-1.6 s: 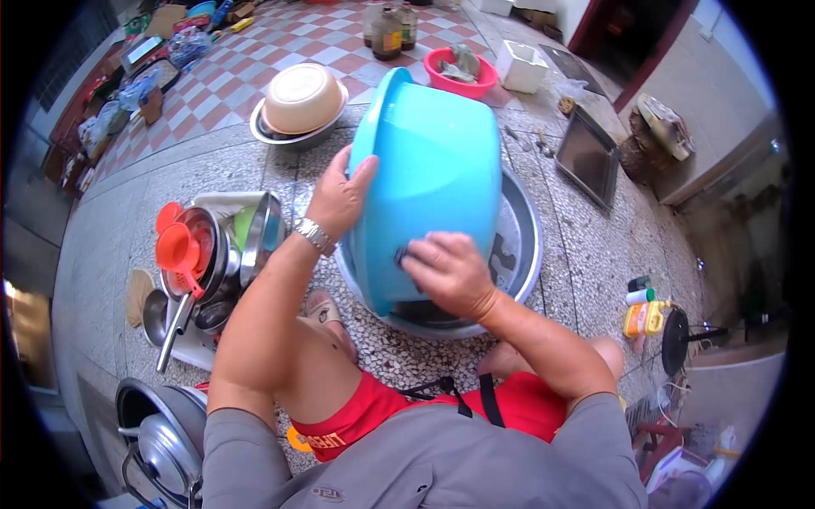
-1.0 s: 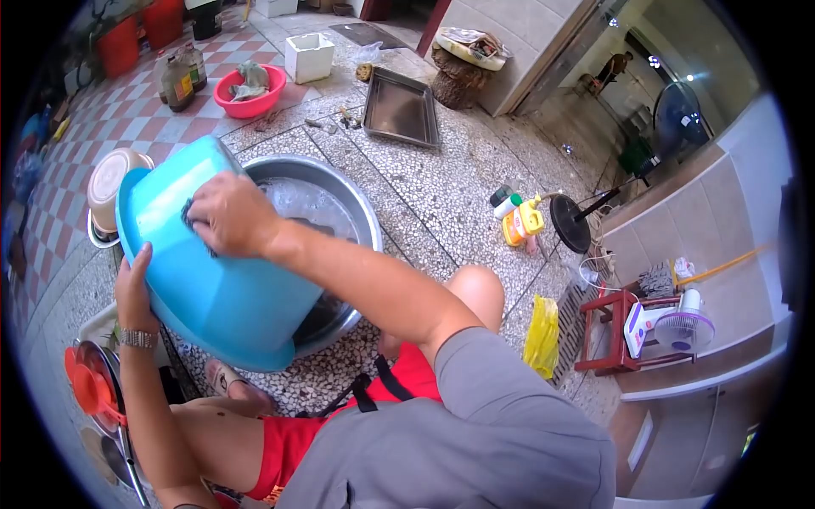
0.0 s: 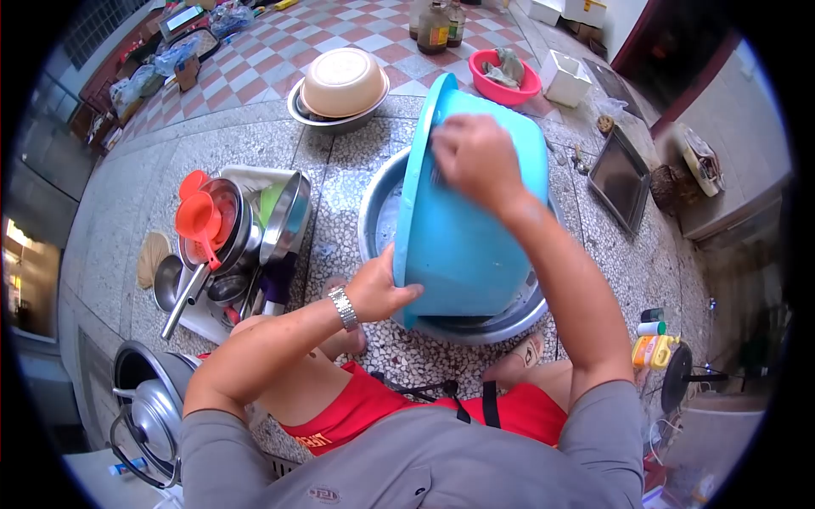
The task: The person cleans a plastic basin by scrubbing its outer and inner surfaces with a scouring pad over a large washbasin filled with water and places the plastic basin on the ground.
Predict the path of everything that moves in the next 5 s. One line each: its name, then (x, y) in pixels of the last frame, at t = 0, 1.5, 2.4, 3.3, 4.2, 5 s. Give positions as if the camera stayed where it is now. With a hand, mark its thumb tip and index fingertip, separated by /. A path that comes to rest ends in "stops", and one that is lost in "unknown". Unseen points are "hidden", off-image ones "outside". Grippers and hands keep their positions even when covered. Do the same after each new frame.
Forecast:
dark steel scouring pad: (438, 155) (455, 128) (475, 108) (482, 181) (436, 262) (421, 269)
left hand: (418, 291)/(415, 251) (431, 284)/(428, 265) (435, 298)/(434, 278) (423, 250)/(427, 221) (457, 281)/(456, 208) (439, 288)/(454, 225)
right hand: (445, 144)/(444, 143) (448, 111)/(446, 110) (469, 81)/(472, 87) (486, 171)/(487, 164) (453, 260)/(445, 251) (439, 259)/(433, 254)

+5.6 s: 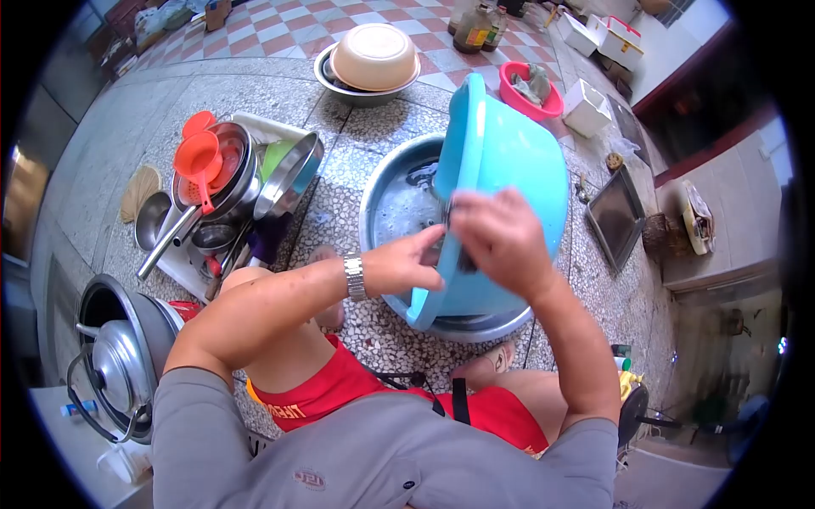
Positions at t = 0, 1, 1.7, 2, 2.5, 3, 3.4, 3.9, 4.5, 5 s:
turquoise plastic basin: (497, 193) (514, 202) (522, 222) (524, 210) (518, 208) (511, 216) (505, 212) (484, 201) (453, 186) (443, 181)
dark steel scouring pad: (458, 239) (452, 273) (528, 161) (462, 246) (464, 230) (535, 147) (481, 199) (559, 171) (509, 227) (522, 119)
left hand: (440, 283)/(464, 245) (433, 332)/(446, 303) (500, 293)/(500, 265) (478, 288)/(484, 266) (456, 293)/(458, 272) (445, 302)/(455, 289) (431, 291)/(444, 277) (419, 259)/(430, 249) (386, 240)/(393, 231) (370, 243)/(381, 232)
right hand: (466, 226)/(465, 222) (464, 270)/(463, 267) (531, 158)/(532, 154) (479, 253)/(478, 251) (472, 223)/(471, 216) (536, 115)/(536, 118) (489, 203)/(487, 191) (569, 150)/(565, 148) (507, 231)/(517, 217) (515, 96)/(514, 98)

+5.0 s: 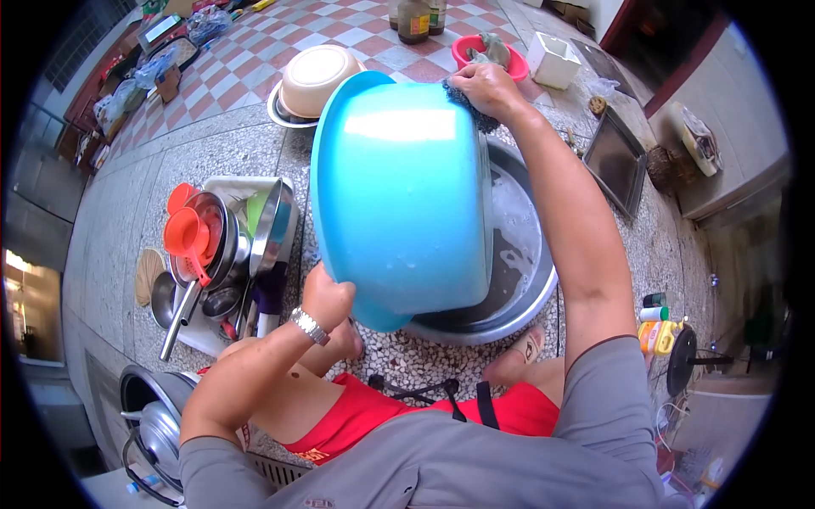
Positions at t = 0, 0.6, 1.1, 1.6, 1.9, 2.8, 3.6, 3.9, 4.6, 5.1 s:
turquoise plastic basin: (401, 199) (428, 196) (460, 208) (443, 200) (420, 191) (419, 173) (432, 201) (424, 203) (435, 195) (426, 192)
dark steel scouring pad: (469, 102) (493, 106) (434, 298) (503, 147) (503, 253) hidden (543, 164) (451, 133) (394, 284) (484, 292)
left hand: (345, 284)/(354, 269) (367, 289)/(379, 269) (403, 287)/(414, 261) (380, 230)/(388, 207) (340, 211)/(348, 194) (346, 202)/(352, 181) (376, 211)/(381, 183) (376, 210)/(382, 182) (384, 222)/(391, 199) (359, 207)/(364, 193)
right hand: (451, 81)/(454, 82) (477, 89)/(483, 91) (452, 305)/(448, 295) (506, 110)/(508, 106) (501, 255)/(504, 255) (471, 292)/(470, 284) (545, 128)/(533, 122) (454, 124)/(453, 103) (418, 302)/(407, 290) (489, 297)/(485, 291)

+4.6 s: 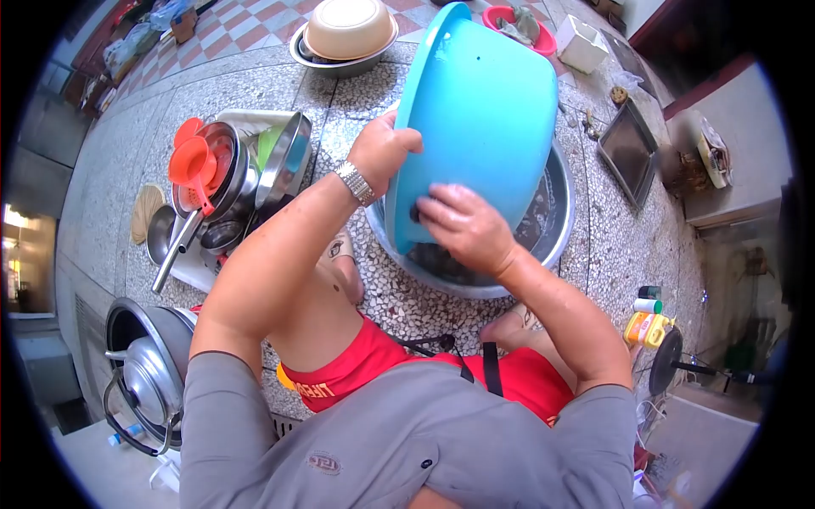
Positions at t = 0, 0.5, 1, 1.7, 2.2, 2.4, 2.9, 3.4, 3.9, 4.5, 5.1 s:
turquoise plastic basin: (471, 127) (460, 126) (460, 117) (510, 150) (500, 189) (497, 195) (490, 170) (475, 131) (477, 139) (479, 143) (477, 150)
dark steel scouring pad: (419, 211) (493, 248) (494, 242) hidden hidden hidden hidden hidden hidden hidden (416, 220)
left hand: (417, 145)/(425, 127) (393, 129)/(398, 118) (392, 121)/(395, 109) (410, 246)/(408, 226) (473, 211)/(465, 183) (453, 175)/(419, 121) (419, 108)/(411, 110) (433, 88)/(426, 76) (438, 90)/(429, 77) (529, 185)/(520, 154) (426, 137)/(405, 106)
right hand: (441, 232)/(432, 219) (497, 254)/(493, 247) (494, 255)/(495, 251) (464, 256)/(474, 238) (450, 267)/(446, 258) (453, 272)/(448, 261) (463, 270)/(471, 255) (437, 243)/(445, 232) (498, 267)/(503, 259) (435, 244)/(439, 232) (414, 228)/(419, 222)

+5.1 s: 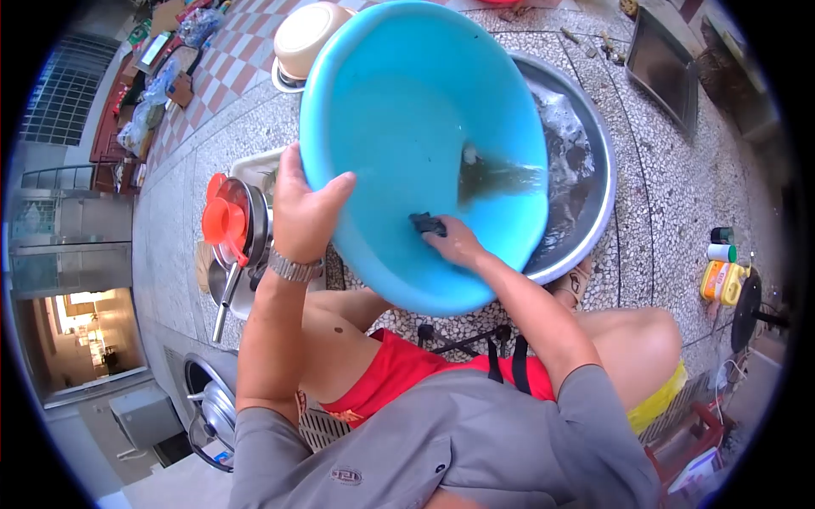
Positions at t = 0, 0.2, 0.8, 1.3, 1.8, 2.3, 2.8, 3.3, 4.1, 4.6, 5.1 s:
turquoise plastic basin: (424, 155) (406, 149) (384, 144) (368, 145) (365, 146) (360, 138) (346, 135) (354, 137) (374, 159) (388, 163) (408, 155)
dark steel scouring pad: (427, 225) (406, 212) (429, 146) (424, 155) (414, 162) (312, 173) (358, 96) (351, 48) (435, 198) (493, 249) (525, 256)
left hand: (348, 172)/(325, 141) (334, 175)/(315, 152) (314, 186)/(293, 160) (307, 193)/(279, 165) (306, 193)/(278, 167) (304, 198)/(283, 168) (300, 207)/(280, 177) (295, 211)/(274, 183) (308, 198)/(285, 175) (314, 191)/(297, 166) (334, 181)/(316, 155)
right hand: (424, 236)/(433, 224) (407, 224)/(420, 211) (419, 155)/(429, 157) (418, 168)/(426, 168) (408, 174)/(417, 173) (313, 170)/(321, 169) (350, 105)/(363, 99) (348, 56)/(364, 51) (442, 211)/(446, 199) (490, 247)/(499, 241) (532, 262)/(530, 241)

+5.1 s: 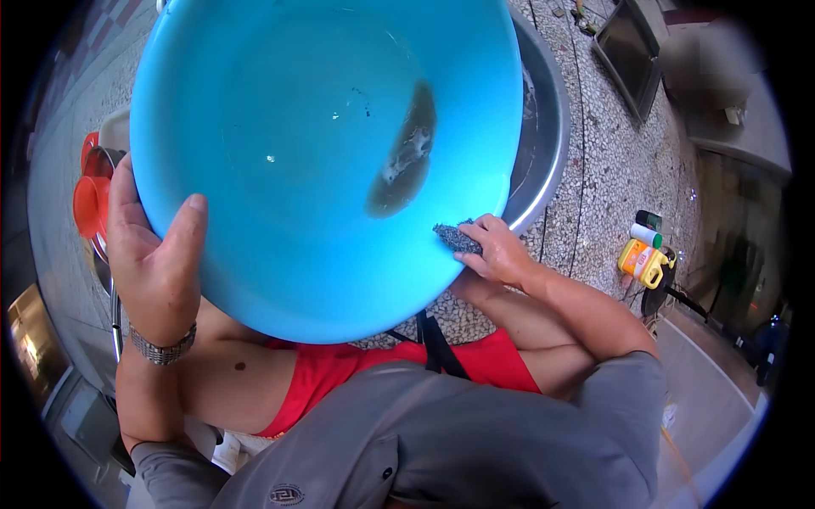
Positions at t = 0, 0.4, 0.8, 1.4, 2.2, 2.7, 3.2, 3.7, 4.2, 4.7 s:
turquoise plastic basin: (325, 134) (333, 109) (319, 106) (314, 123) (297, 107) (277, 96) (283, 102) (293, 100) (298, 117) (289, 117)
dark steel scouring pad: (457, 239) (460, 86) (403, 152) outside (273, 96) outside (237, 201) (359, 43) (329, 214) (405, 18)
left hand: (196, 200)/(165, 144) (194, 212)/(166, 145) (204, 195)/(172, 133) (179, 214)/(171, 173) (192, 203)/(160, 157) (186, 223)/(153, 171) (177, 222)/(140, 174) (185, 217)/(148, 161) (194, 218)/(161, 165) (189, 236)/(150, 184)
right hand: (466, 248)/(465, 222) (468, 100)/(455, 85) (415, 171)/(414, 147) outside (288, 111)/(273, 90) outside (245, 210)/(227, 203) (377, 59)/(365, 40) (330, 214)/(340, 210) (408, 25)/(413, 17)

